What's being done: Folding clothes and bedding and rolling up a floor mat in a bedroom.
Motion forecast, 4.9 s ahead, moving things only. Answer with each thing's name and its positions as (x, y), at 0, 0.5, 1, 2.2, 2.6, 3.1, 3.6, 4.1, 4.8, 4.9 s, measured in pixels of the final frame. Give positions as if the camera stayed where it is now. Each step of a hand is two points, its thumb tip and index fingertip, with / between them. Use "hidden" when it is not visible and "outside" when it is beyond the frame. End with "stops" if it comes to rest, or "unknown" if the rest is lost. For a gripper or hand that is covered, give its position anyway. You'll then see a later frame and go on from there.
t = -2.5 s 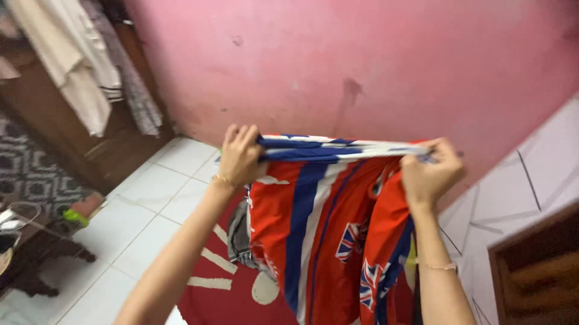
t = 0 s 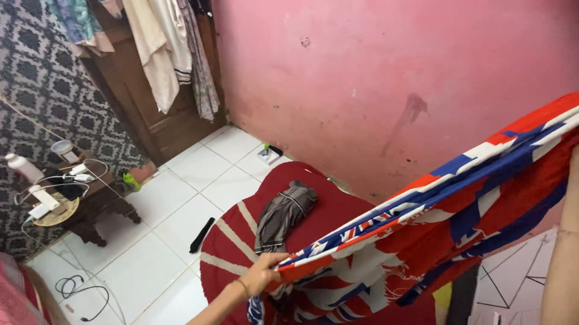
Union Jack blanket: (421, 239) (313, 207) (292, 272) (217, 258) (268, 243) (297, 215) (316, 234) (314, 248) (283, 236) (282, 232)
left hand: (282, 279)/(294, 267) (291, 274)/(295, 277) (271, 219)/(278, 215) (104, 164)/(114, 161) (58, 169)/(70, 166) (120, 147)/(133, 145) (176, 194)/(169, 193) (145, 185)/(140, 192) (94, 178)/(85, 168) (82, 179)/(83, 171)

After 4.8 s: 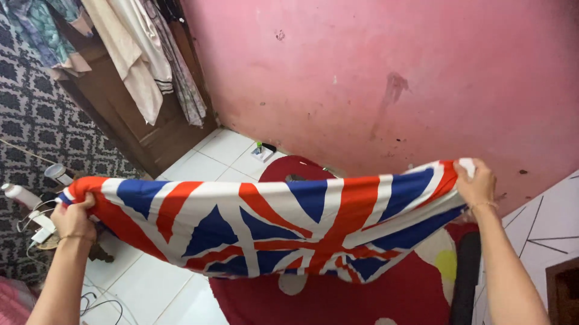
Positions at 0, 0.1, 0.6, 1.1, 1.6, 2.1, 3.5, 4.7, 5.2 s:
Union Jack blanket: (276, 226) (274, 221) (262, 239) (246, 260) (246, 261) (271, 245) (277, 202) (232, 252) outside
left hand: (93, 193)/(84, 185) (82, 196)/(81, 188) (72, 215)/(66, 212) (50, 236)/(41, 234) (30, 251)/(13, 246) (34, 252)/(30, 249) (210, 128)/(213, 144) (68, 288)/(70, 280) outside
right hand: (456, 163)/(465, 162) (461, 154)/(464, 158) (442, 164)/(447, 158) (424, 176)/(420, 176) (414, 171)/(411, 167) (449, 164)/(447, 165) (312, 122)/(319, 128) (293, 174)/(288, 163) (37, 219)/(45, 199)

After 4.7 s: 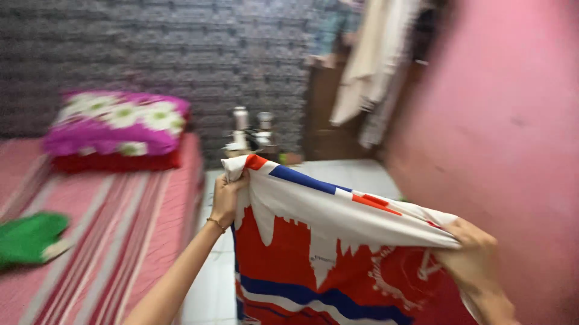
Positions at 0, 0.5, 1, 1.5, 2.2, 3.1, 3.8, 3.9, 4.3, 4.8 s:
Union Jack blanket: (335, 248) (221, 190) (2, 44) (114, 255) (151, 266) (118, 278) (132, 279) (142, 278) (157, 279) (146, 275)
left hand: (245, 180)/(249, 177) (105, 165)/(114, 173) outside outside outside outside outside outside outside outside
right hand: (432, 240)/(434, 227) (262, 134)/(272, 127) (112, 5)/outside (216, 264)/(212, 257) (214, 287)/(211, 282) (165, 288)/(165, 287) (235, 301)/(229, 296) (244, 312)/(239, 304) (200, 291)/(203, 292) (140, 266)/(125, 267)

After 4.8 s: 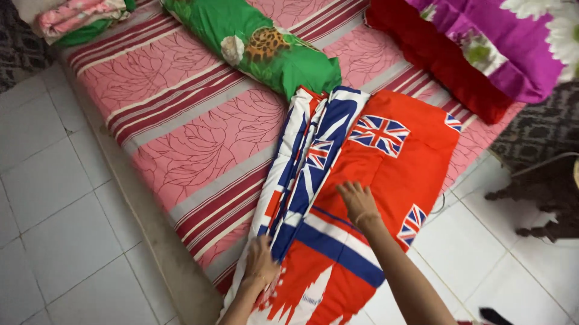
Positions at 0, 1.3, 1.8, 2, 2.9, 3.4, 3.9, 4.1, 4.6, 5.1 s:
Union Jack blanket: (344, 212) (343, 189) (330, 184) (332, 196) (330, 221) (333, 230) (348, 226) (359, 204) (360, 176) (360, 170)
left hand: (277, 260)/(266, 238) (307, 211)/(301, 210) (275, 211)/(258, 214) (281, 231)/(264, 223) (273, 292)/(242, 281) (268, 308)/(274, 297) (287, 278)/(289, 292) (292, 247)/(293, 261) (309, 173)/(300, 176) (300, 216)/(274, 205)
right hand: (351, 203)/(338, 187) (339, 132)/(330, 117) (279, 138)/(277, 122) (301, 164)/(300, 147) (355, 305)/(370, 304) (349, 320)/(327, 303) (393, 306)/(406, 301) (414, 261)/(441, 274) (416, 188)/(436, 194) (412, 231)/(421, 242)

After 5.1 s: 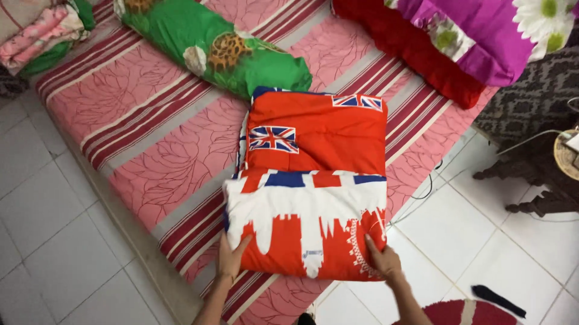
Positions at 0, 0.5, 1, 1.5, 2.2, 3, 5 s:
Union Jack blanket: (312, 185) (314, 206) (297, 259) (293, 215) (299, 217) outside (118, 88)
left hand: (251, 241)/(230, 230) (250, 248)/(243, 248) (228, 269)/(226, 269) (232, 196)/(204, 188) (222, 213)/(226, 221) outside (43, 130)/(48, 139)
right hand: (367, 241)/(380, 249) (376, 266)/(384, 282) (382, 267)/(378, 275) (342, 205)/(372, 180) (366, 211)/(362, 198) (62, 221)/(149, 194) (129, 34)/(156, 34)

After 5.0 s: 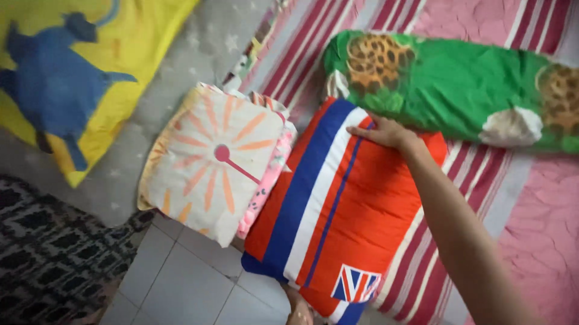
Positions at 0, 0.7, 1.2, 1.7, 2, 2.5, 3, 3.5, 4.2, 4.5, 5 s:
Union Jack blanket: (339, 208) (349, 222) (349, 222) (349, 222) hidden hidden hidden hidden hidden hidden hidden
left hand: (266, 302)/(266, 305) (345, 216)/(330, 177) (512, 319)/(551, 235) unknown
right hand: (351, 130)/(364, 108) (354, 190)/(363, 157) outside unknown

